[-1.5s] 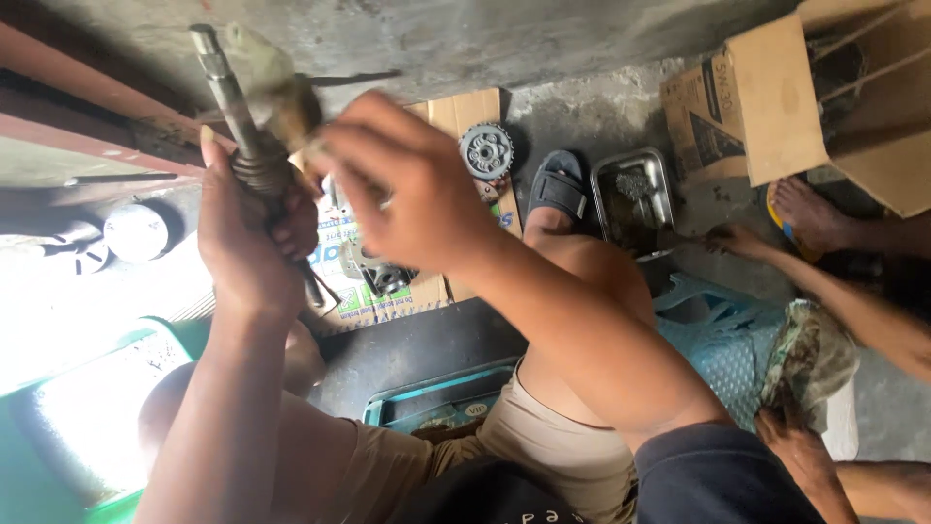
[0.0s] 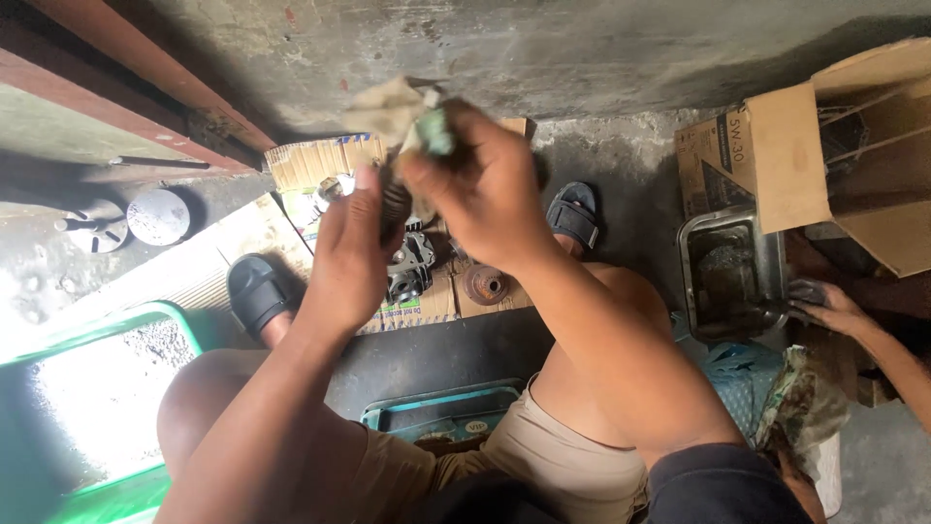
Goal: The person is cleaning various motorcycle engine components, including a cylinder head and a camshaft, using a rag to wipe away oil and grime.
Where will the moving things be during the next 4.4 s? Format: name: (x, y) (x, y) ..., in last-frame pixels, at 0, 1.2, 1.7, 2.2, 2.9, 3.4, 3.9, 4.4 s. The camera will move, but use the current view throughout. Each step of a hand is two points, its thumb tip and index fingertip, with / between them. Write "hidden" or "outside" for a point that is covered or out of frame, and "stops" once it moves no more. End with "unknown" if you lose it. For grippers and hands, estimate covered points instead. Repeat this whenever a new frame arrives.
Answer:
metal gear shift shaft with coil spring and lever arm: (393, 201) (397, 180) (388, 172) (381, 162) (377, 169) (393, 178) (409, 189) (398, 194)
small stained beige-green rag: (407, 119) (419, 126) (382, 157) (357, 157) (478, 78) (404, 144) (412, 136) (390, 170)
left hand: (369, 171)/(392, 245) (376, 176)/(378, 230) (360, 175)/(373, 234) (359, 181)/(363, 230) (341, 163)/(397, 222) (358, 173)/(402, 235) (385, 188)/(424, 239) (366, 193)/(407, 253)
right hand: (405, 164)/(399, 138) (416, 140)/(409, 120) (385, 171)/(386, 145) (405, 194)/(361, 153) (516, 76)/(506, 80) (412, 172)/(402, 110) (410, 126)/(412, 177) (387, 184)/(410, 196)

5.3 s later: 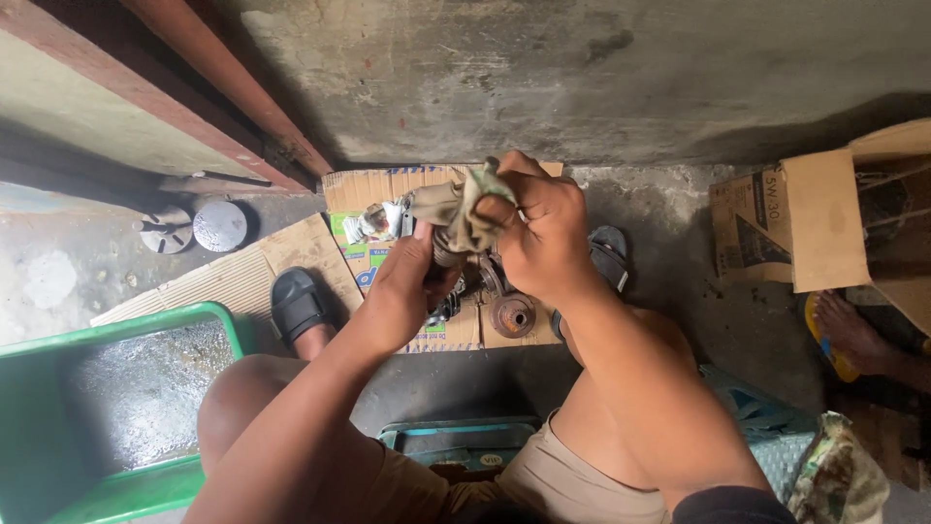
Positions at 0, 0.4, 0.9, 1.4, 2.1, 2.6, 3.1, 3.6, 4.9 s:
metal gear shift shaft with coil spring and lever arm: (452, 240) (459, 237) (465, 234) (463, 237) (456, 241) (443, 219) (460, 215) (462, 219) (409, 223)
small stained beige-green rag: (468, 204) (482, 181) (526, 153) (489, 183) (476, 191) (551, 121) (522, 171) (569, 155) (481, 168)
left hand: (425, 215)/(441, 291) (432, 217)/(452, 287) (429, 218)/(451, 286) (434, 227)/(451, 291) (426, 222)/(439, 271) (409, 210)/(443, 266) (461, 229)/(452, 251) (455, 233)/(445, 255) (370, 204)/(413, 258)
right hand: (472, 199)/(479, 221) (505, 163)/(497, 205) (543, 132)/(506, 183) (505, 157)/(479, 180) (492, 186)/(474, 184) (588, 128)/(555, 148) (519, 151)/(513, 177) (600, 115)/(564, 130) (501, 159)/(500, 163)

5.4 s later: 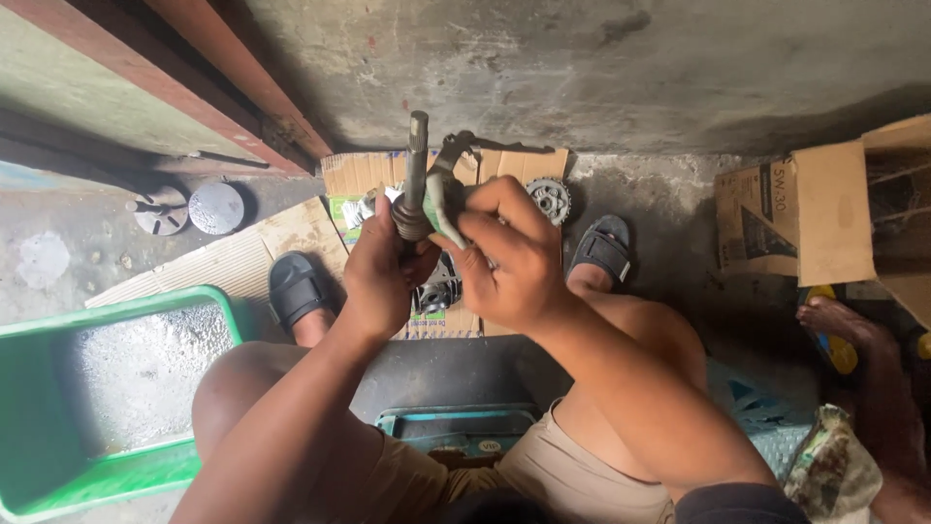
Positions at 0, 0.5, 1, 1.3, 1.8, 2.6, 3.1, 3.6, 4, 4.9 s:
metal gear shift shaft with coil spring and lever arm: (412, 215) (406, 224) (412, 217) (420, 206) (411, 216) (430, 211) (456, 201) (434, 211) (430, 206) (427, 203)
small stained beige-green rag: (444, 204) (443, 220) (446, 197) (448, 170) (447, 204) (498, 139) (606, 141) (455, 186) (444, 194) (439, 201)
left hand: (369, 199)/(412, 252) (404, 227)/(411, 271) (369, 206)/(423, 255) (376, 195)/(427, 246) (371, 201)/(418, 251) (399, 204)/(444, 247) (459, 219)/(466, 191) (445, 216)/(433, 205) (439, 216)/(431, 230) (439, 199)/(441, 200)
right hand: (443, 228)/(440, 233) (453, 244)/(445, 253) (457, 215)/(446, 221) (466, 190)/(456, 200) (460, 224)/(428, 212) (536, 146)/(499, 170) (627, 173)/(597, 147) (450, 214)/(441, 185) (439, 210)/(438, 178) (450, 206)/(435, 202)

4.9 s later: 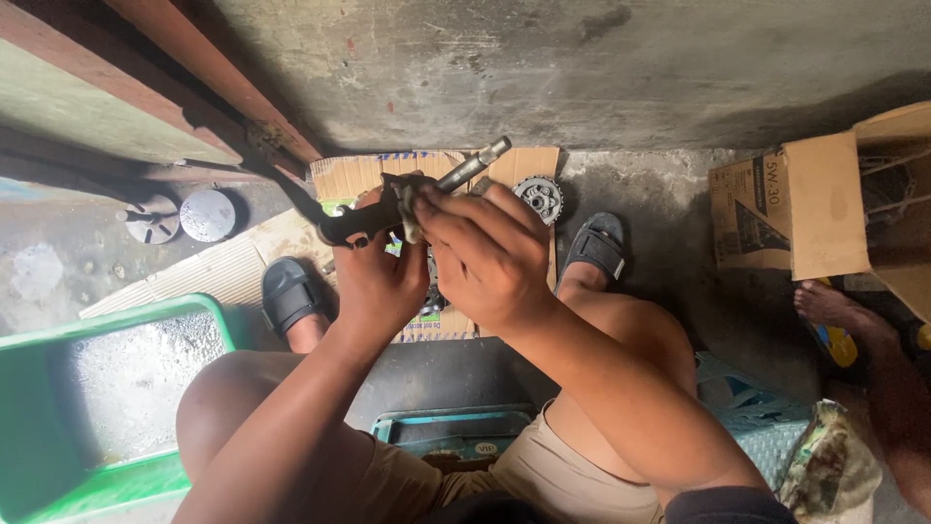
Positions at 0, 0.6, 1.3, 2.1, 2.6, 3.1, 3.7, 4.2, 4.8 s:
metal gear shift shaft with coil spring and lever arm: (404, 207) (408, 219) (413, 227) (430, 226) (404, 203) (400, 215) (394, 220) (399, 208) (401, 216)
small stained beige-green rag: (413, 204) (404, 197) (424, 216) (437, 247) (452, 226) (401, 201) (414, 208) (423, 216) (402, 208)
left hand: (416, 202)/(419, 203) (426, 219)/(419, 219) (432, 220)/(425, 199) (441, 215)/(446, 196) (417, 256)/(410, 273) (423, 225)/(385, 278) (417, 228)/(425, 208) (419, 228)/(378, 273) (428, 214)/(419, 226)
right hand: (425, 209)/(408, 205) (399, 253)/(396, 180) (428, 222)/(414, 176) (433, 235)/(421, 249) (445, 234)/(447, 213) (418, 225)/(396, 210) (441, 240)/(428, 217) (439, 228)/(418, 225) (431, 227)/(401, 209)

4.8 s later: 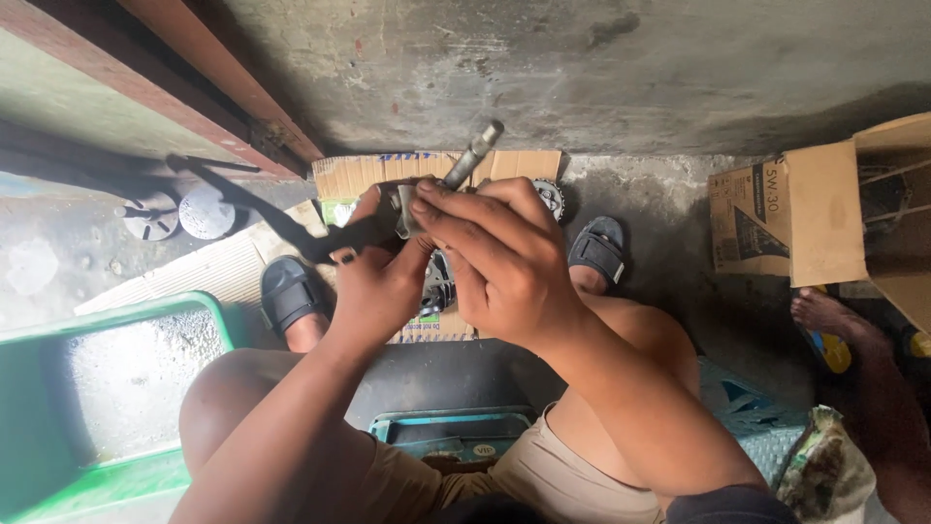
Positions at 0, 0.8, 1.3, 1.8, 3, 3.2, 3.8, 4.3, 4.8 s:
metal gear shift shaft with coil spring and lever arm: (407, 215) (438, 203) (426, 190) (427, 190) (458, 169) (510, 133) (504, 124) (461, 92) (465, 103)
small stained beige-green rag: (412, 208) (446, 222) (433, 203) (461, 190) (488, 183) (521, 158) (528, 171) (525, 126) (498, 157)
left hand: (434, 213)/(425, 225) (440, 233)/(441, 222) (423, 206)/(446, 225) (399, 189)/(453, 204) (429, 206)/(458, 191) (462, 214)/(442, 152) (441, 225)/(475, 196) (417, 205)/(457, 193) (419, 209)/(462, 216)
right hand: (441, 227)/(411, 208) (484, 224)/(450, 215) (453, 213)/(442, 183) (477, 194)/(466, 185) (442, 180)/(426, 160) (507, 147)/(482, 164) (527, 153)/(501, 199) (553, 164)/(507, 106) (522, 189)/(483, 149)

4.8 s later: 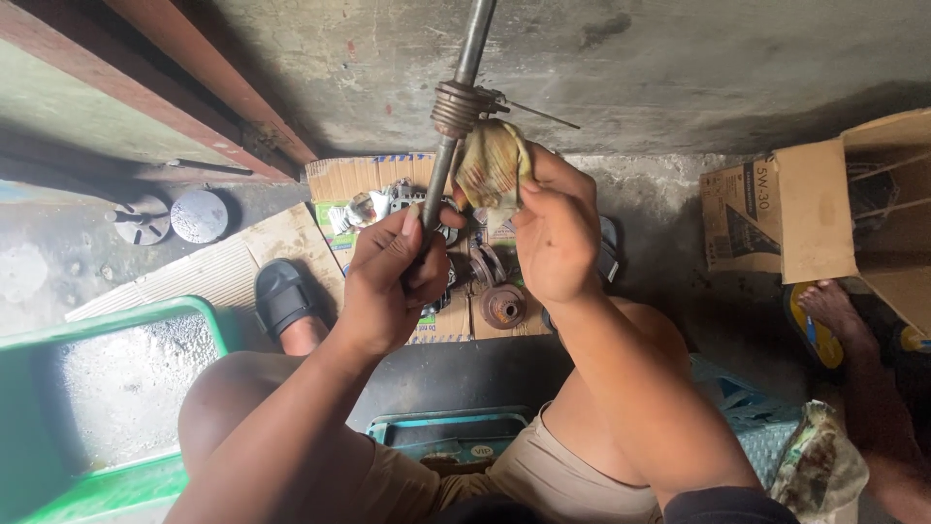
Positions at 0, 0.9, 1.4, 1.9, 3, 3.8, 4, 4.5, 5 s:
metal gear shift shaft with coil spring and lever arm: (458, 109) (490, 137) (492, 146) (491, 132) (491, 126) (455, 105) (457, 121) (467, 152) (416, 212)
small stained beige-green rag: (492, 163) (492, 182) (506, 200) (511, 165) (500, 135) (460, 178) (446, 182) (487, 176) (443, 220)
left hand: (414, 215)/(456, 221) (436, 224)/(473, 239) (430, 231)/(471, 250) (439, 226)/(463, 212) (445, 228)/(443, 198) (413, 230)/(415, 195) (416, 232)/(420, 191) (395, 227)/(397, 204) (418, 231)/(398, 184)
right hand: (516, 195)/(476, 156) (517, 130)/(490, 196) (518, 153)/(507, 212) (503, 148)/(491, 163) (477, 152)/(475, 126) (484, 200)/(446, 202) (435, 220)/(424, 208) (472, 175)/(473, 195) (436, 247)/(446, 246)

